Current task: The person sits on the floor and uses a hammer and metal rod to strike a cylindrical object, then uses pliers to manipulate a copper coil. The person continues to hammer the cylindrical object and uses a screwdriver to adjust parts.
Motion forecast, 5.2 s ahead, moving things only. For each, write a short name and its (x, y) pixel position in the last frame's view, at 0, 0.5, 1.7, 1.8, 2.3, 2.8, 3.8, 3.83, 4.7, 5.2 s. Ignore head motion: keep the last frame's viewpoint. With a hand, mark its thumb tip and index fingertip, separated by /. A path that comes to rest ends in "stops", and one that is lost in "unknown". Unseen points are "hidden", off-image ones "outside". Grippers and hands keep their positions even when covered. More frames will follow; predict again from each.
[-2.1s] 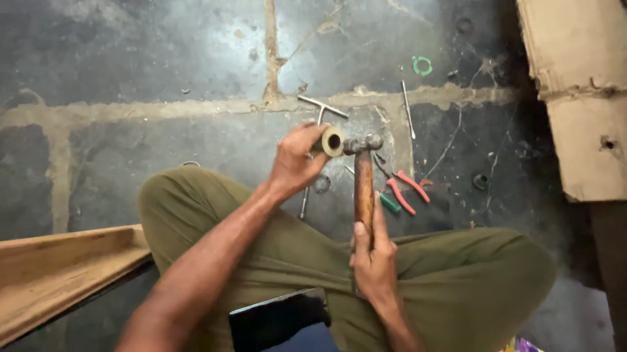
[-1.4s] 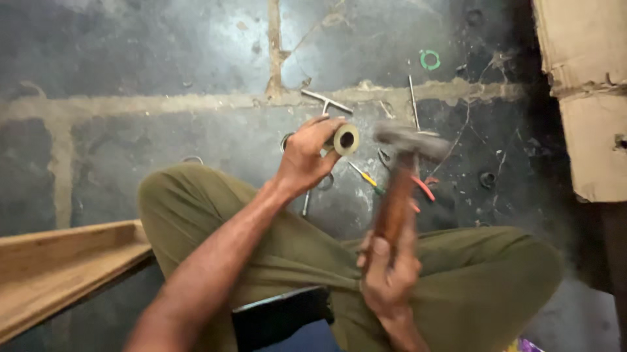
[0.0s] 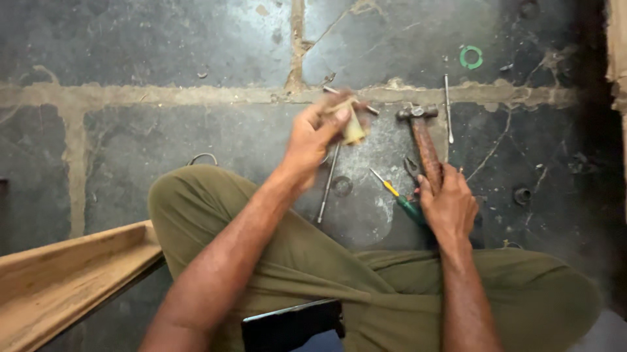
wooden-handled ball-peen hammer: (426, 152) (424, 149) (424, 150) (423, 151) (426, 157) (426, 157) (385, 194) (390, 193) (388, 183) (383, 187)
cream cylindrical spool: (350, 121) (325, 133) (356, 148) (356, 147) (360, 148) (360, 148) (361, 156) (361, 156) (361, 149) (357, 150)
thin metal rod: (448, 109) (448, 109) (448, 109) (448, 109) (452, 112) (454, 146) (450, 157) stops
round metal cup housing: (315, 161) (315, 161) (351, 172) (350, 172) (349, 170) stops
left hand: (341, 110)/(349, 94) (332, 143)/(324, 116) (356, 155)/(355, 130) (357, 155)/(355, 131) (359, 155)/(360, 133) (357, 154)/(361, 135) (353, 159)/(364, 141) (353, 160)/(364, 141) (357, 159)/(359, 140) (355, 155)/(358, 139)
right hand: (419, 179)/(442, 165) (419, 177)/(441, 164) (417, 181)/(438, 169) (420, 179)/(441, 169) (448, 141)/(450, 126) (430, 160)/(457, 154) (387, 229)/(407, 193) (390, 229)/(411, 194) (387, 213)/(409, 180) (382, 225)/(402, 191)

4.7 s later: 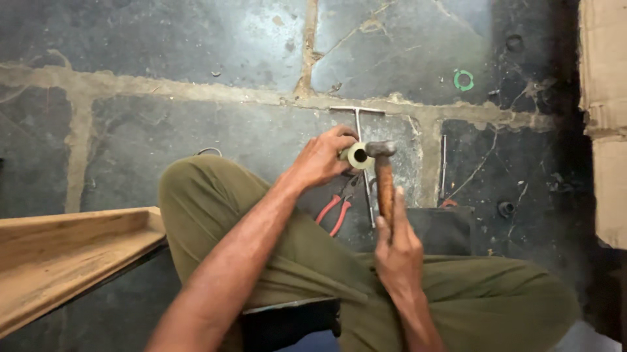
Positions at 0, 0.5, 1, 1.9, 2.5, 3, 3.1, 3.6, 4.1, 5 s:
wooden-handled ball-peen hammer: (385, 188) (380, 190) (402, 187) (389, 188) stops
cream cylindrical spool: (360, 155) (356, 156) (359, 157) (389, 162) (387, 181) (411, 176) (416, 176) (449, 191) (434, 208) (376, 193)
left hand: (355, 164)/(358, 147) (354, 161)/(357, 146) (353, 162)/(356, 147) (384, 152)/(379, 150) (385, 192)/(385, 170) (324, 229)/(303, 213) (318, 229)/(301, 221) (285, 251)/(274, 252) (307, 246)/(292, 237) (350, 202)/(362, 158)
right hand: (382, 216)/(405, 185) (377, 226)/(398, 195) (393, 220)/(419, 191) (396, 207)/(404, 191) (405, 198)/(394, 197) (449, 199)/(418, 189) (458, 202)/(425, 191) (487, 216)/(450, 204) (465, 218)/(449, 208) (395, 200)/(383, 193)

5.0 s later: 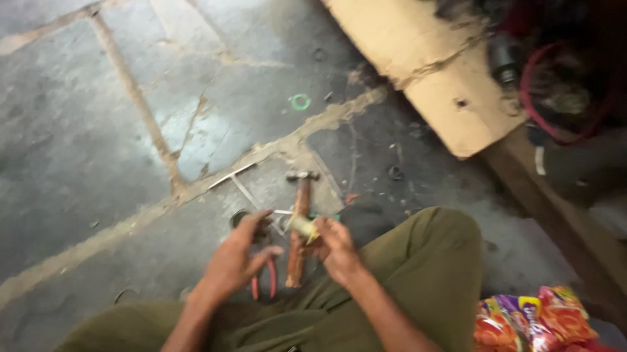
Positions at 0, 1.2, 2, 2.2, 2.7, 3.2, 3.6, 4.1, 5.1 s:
wooden-handled ball-peen hammer: (301, 215) (301, 215) (321, 214) (326, 221) (347, 199) (312, 202) (310, 191) (338, 177) (318, 182)
cream cylindrical spool: (302, 227) (295, 230) (295, 183) (295, 187) (293, 187) (296, 183) (297, 181) (295, 180) (286, 186)
left hand: (280, 252)/(266, 209) (289, 233)/(280, 215) (292, 200)/(286, 189) (293, 206)/(285, 194) (284, 203)/(281, 188) (290, 194)/(286, 188) (294, 193)/(275, 171) (293, 191)/(283, 186) (285, 192)/(280, 188)
right hand: (319, 222)/(309, 222) (316, 229)/(309, 228) (318, 219)/(318, 205) (329, 227)/(325, 215) (344, 218)/(355, 190) (321, 225)/(330, 194) (320, 217)/(327, 183) (343, 209)/(360, 175) (327, 210)/(337, 177)

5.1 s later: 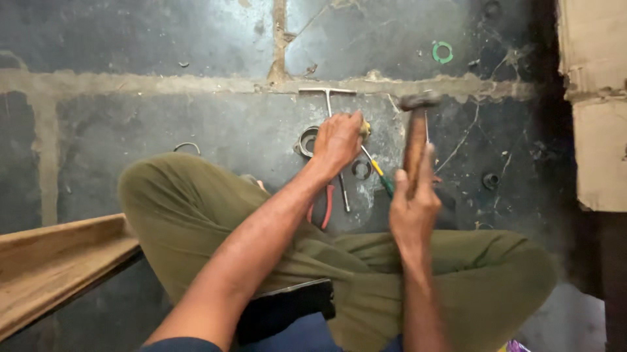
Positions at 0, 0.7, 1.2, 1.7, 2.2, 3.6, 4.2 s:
wooden-handled ball-peen hammer: (415, 146) (381, 159) (382, 162) (405, 159) (404, 159) (461, 145) (448, 159)
cream cylindrical spool: (362, 128) (359, 126) (359, 128) (363, 130) (377, 130) (371, 138) (373, 162)
left hand: (358, 134)/(356, 126) (357, 134)/(352, 127) (357, 132)/(350, 126) (352, 139)/(353, 129) (369, 145)/(374, 117) (375, 149)/(379, 125) (371, 167)/(381, 148)
right hand: (400, 176)/(430, 150) (375, 181)/(392, 149) (377, 181)/(399, 153) (395, 180)/(420, 158) (393, 180)/(420, 158) (442, 164)/(477, 144) (411, 170)/(418, 145)

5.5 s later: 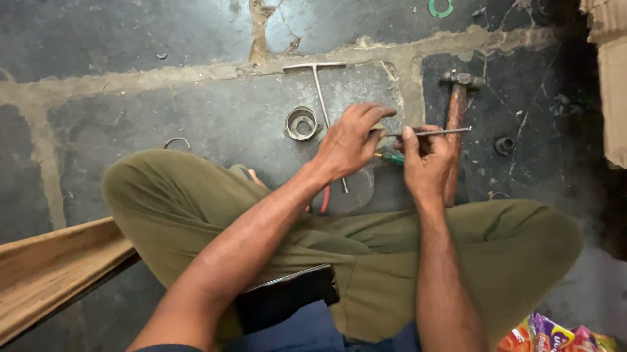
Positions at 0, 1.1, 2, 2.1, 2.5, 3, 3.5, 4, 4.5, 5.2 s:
wooden-handled ball-peen hammer: (456, 125) (453, 124) (478, 180) (464, 178) (521, 185) (552, 204) (514, 199) (503, 199) (500, 199) (432, 199)
thin metal rod: (429, 132) (400, 122) (406, 133) (405, 134) (404, 133) (399, 108) (395, 98) (395, 116) (397, 122) (390, 144)
left hand: (382, 134)/(393, 109) (387, 138)/(392, 126) (386, 140)/(392, 133) (385, 141)/(392, 134) (384, 140)/(389, 133) (380, 128)/(383, 120) (385, 123)/(388, 106) (388, 132)/(390, 123) (388, 137)/(393, 127) (369, 148)/(385, 141)
right hand: (406, 131)/(410, 131) (431, 142)/(467, 128) (467, 214)/(514, 171) (454, 210)/(496, 166) (463, 216)/(514, 174) (510, 242)/(577, 209) (483, 235)/(537, 199) (473, 235)/(525, 200) (470, 234)/(523, 199) (419, 232)/(455, 196)

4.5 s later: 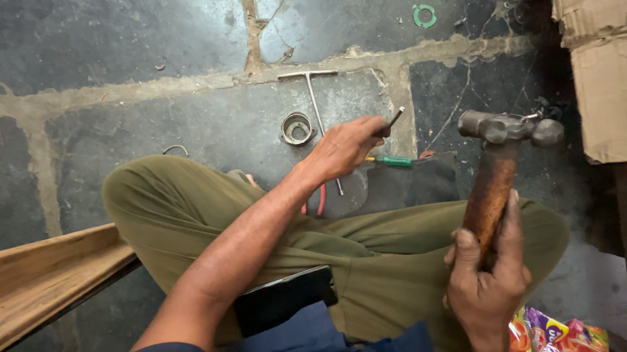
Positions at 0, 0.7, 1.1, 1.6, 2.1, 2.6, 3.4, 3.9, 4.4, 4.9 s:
wooden-handled ball-peen hammer: (490, 196) (425, 198) (490, 228) (514, 270) (511, 270) (494, 255) (462, 222) (452, 210) (474, 214) (416, 191)
thin metal rod: (389, 125) (383, 146) (382, 148) (381, 149) (379, 150) (371, 144) (371, 136) (380, 146) (381, 147) hidden
left hand: (381, 140)/(385, 131) (363, 152)/(378, 144) (362, 154)/(379, 147) (363, 154)/(378, 147) (363, 153)/(376, 148) (363, 151)/(372, 143) (364, 148)/(361, 138) (365, 153)/(376, 145) (365, 155)/(378, 146) (360, 154)/(372, 146)
right hand: (463, 229)/(510, 194) (414, 230)/(447, 193) (449, 248)/(505, 222) (462, 264)/(526, 247) (442, 259)/(507, 233) (455, 277)/(520, 250) (438, 255)/(480, 223) (434, 244)/(477, 208) (429, 236)/(459, 192) (422, 229)/(448, 189)

